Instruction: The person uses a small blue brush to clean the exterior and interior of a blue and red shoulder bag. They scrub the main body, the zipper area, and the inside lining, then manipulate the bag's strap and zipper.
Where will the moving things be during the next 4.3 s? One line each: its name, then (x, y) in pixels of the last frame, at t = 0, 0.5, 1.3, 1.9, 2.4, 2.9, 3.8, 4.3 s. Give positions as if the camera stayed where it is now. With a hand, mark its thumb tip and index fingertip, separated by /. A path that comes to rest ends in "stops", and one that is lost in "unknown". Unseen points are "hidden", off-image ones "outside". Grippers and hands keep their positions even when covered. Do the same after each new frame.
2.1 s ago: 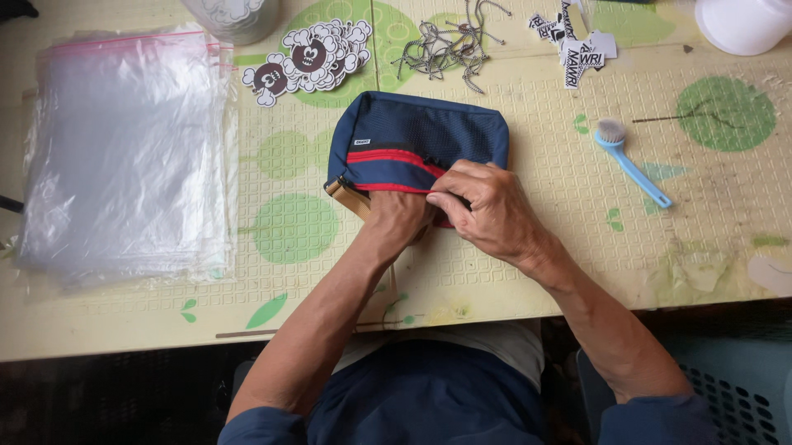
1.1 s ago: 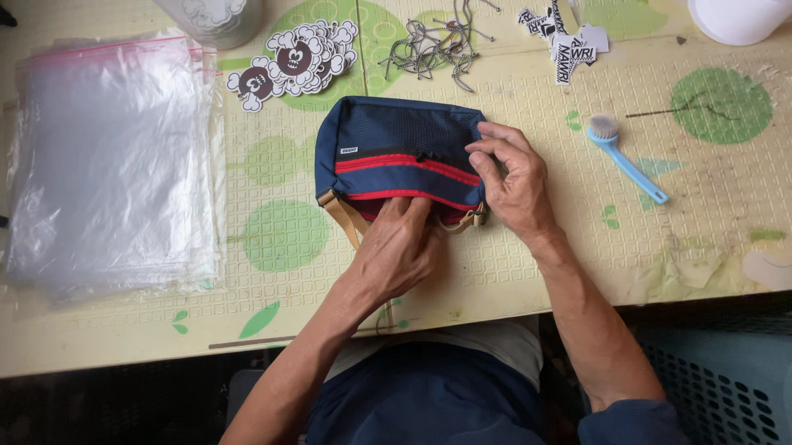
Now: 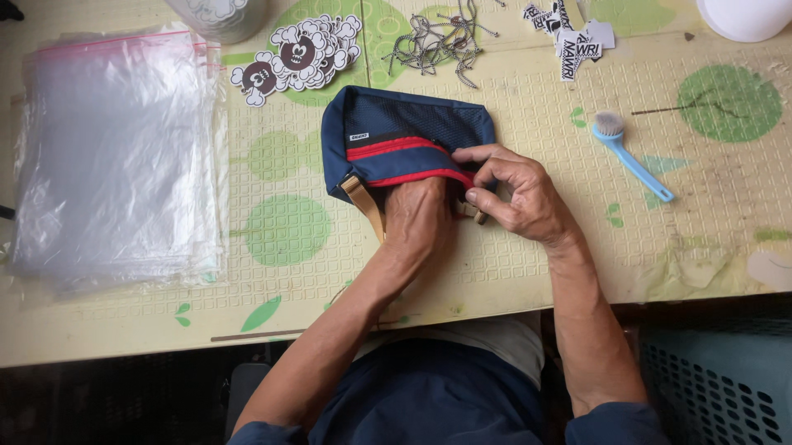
left hand: (449, 194)/(449, 184) (459, 188)/(447, 179) (433, 180)/(434, 184) (477, 190)/(469, 187) (480, 195)/(468, 192) (480, 199)/(466, 194) (476, 192)/(474, 186) (455, 200)/(458, 189)
right hand: (468, 197)/(476, 198) (477, 190)/(470, 171) (457, 176)/(462, 131) (464, 176)/(453, 138) (469, 170)/(454, 138) (470, 174)/(453, 139) (465, 183)/(454, 143) (470, 192)/(464, 153)

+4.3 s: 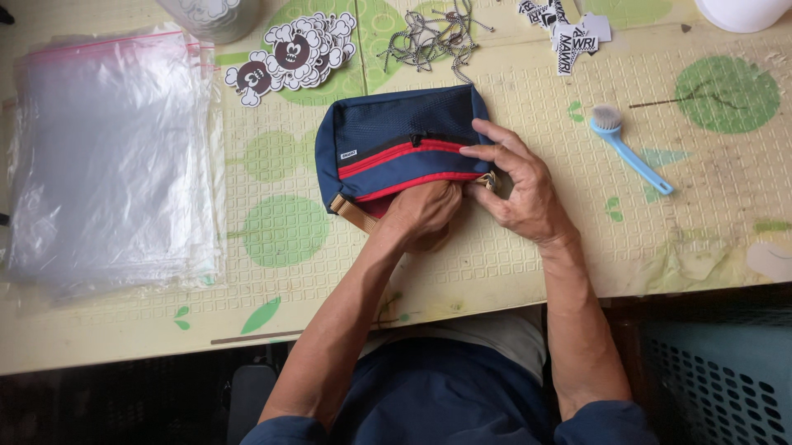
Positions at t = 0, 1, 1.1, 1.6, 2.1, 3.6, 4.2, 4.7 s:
left hand: (452, 198)/(455, 185) (412, 221)/(425, 203) (371, 216)/(394, 203) (339, 219)/(349, 203) (342, 227)/(348, 215) (345, 224)/(348, 218) stops
right hand: (467, 189)/(460, 149) (453, 201)/(464, 156) (447, 215)/(451, 166) (462, 202)/(453, 213) (442, 218)/(434, 213) (458, 217)/(456, 195) (480, 191)/(472, 191) (473, 180)/(479, 191)

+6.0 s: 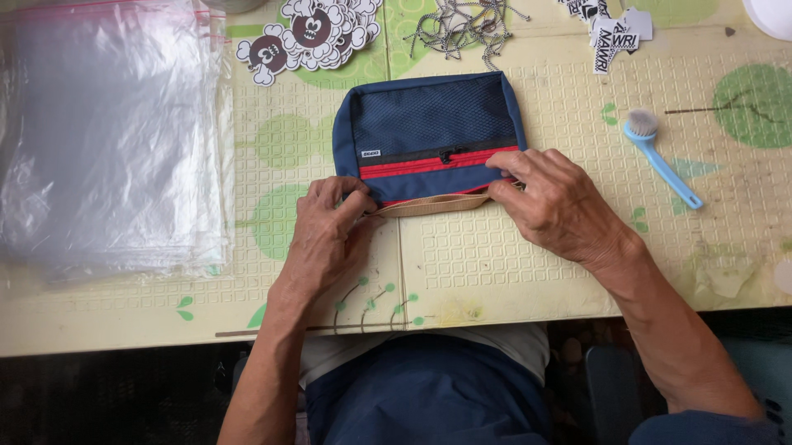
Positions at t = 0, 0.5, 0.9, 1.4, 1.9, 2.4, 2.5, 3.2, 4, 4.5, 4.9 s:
left hand: (369, 217)/(368, 216) (374, 216)/(370, 209) (367, 216)/(367, 208) (361, 219)/(360, 210) (364, 218)/(365, 210) (373, 217)/(374, 209) (375, 217)/(374, 211) (472, 190)/(464, 191) (436, 204)/(435, 200) (434, 208)/(434, 222) (428, 205)/(431, 213)
right hand: (499, 182)/(496, 193) (498, 186)/(485, 197) (455, 225)/(459, 208) (374, 208)/(372, 202) (437, 196)/(444, 199) (468, 215)/(473, 209) (478, 203)/(479, 202) (500, 184)/(485, 185) (505, 176)/(503, 186) (503, 191)/(498, 192) (440, 198)/(438, 192)

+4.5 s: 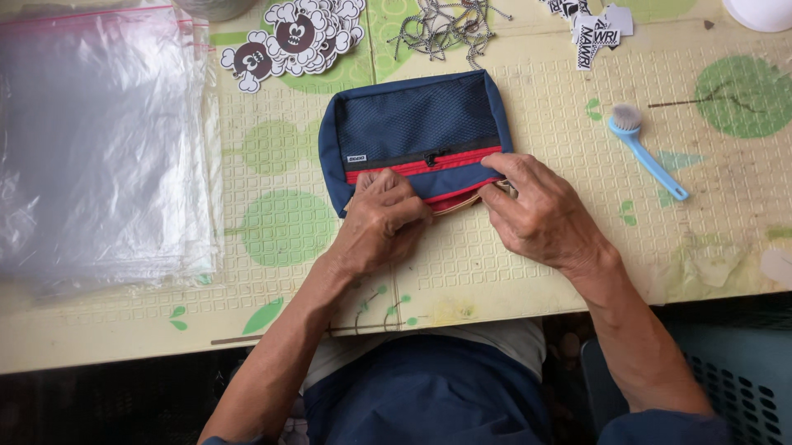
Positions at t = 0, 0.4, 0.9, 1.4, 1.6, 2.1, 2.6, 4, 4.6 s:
left hand: (424, 210)/(424, 224) (419, 207)/(421, 215) (429, 214)/(403, 165) (427, 210)/(400, 157) (421, 216)/(402, 156) (425, 208)/(408, 204) (445, 198)/(432, 203) (437, 202)/(436, 194) (439, 209)/(442, 188)
right hand: (492, 191)/(487, 192) (430, 200)/(428, 194) (417, 203)/(413, 199) (407, 202)/(403, 206) (410, 205)/(409, 215) (528, 144)/(525, 153) (475, 208)/(470, 197) (481, 197)/(488, 190) (472, 200)/(478, 200)

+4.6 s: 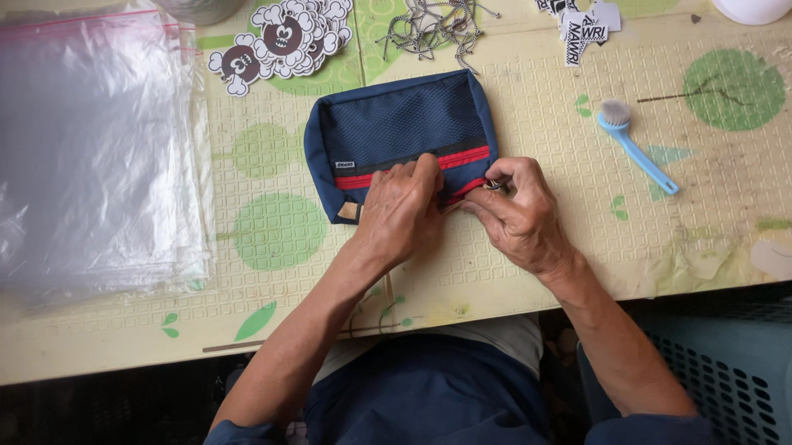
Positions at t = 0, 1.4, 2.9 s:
left hand: (430, 208)/(433, 188) (430, 201)/(431, 197) (418, 206)/(416, 204)
right hand: (463, 198)/(469, 198) (447, 211)/(466, 205) (494, 188)/(499, 193)

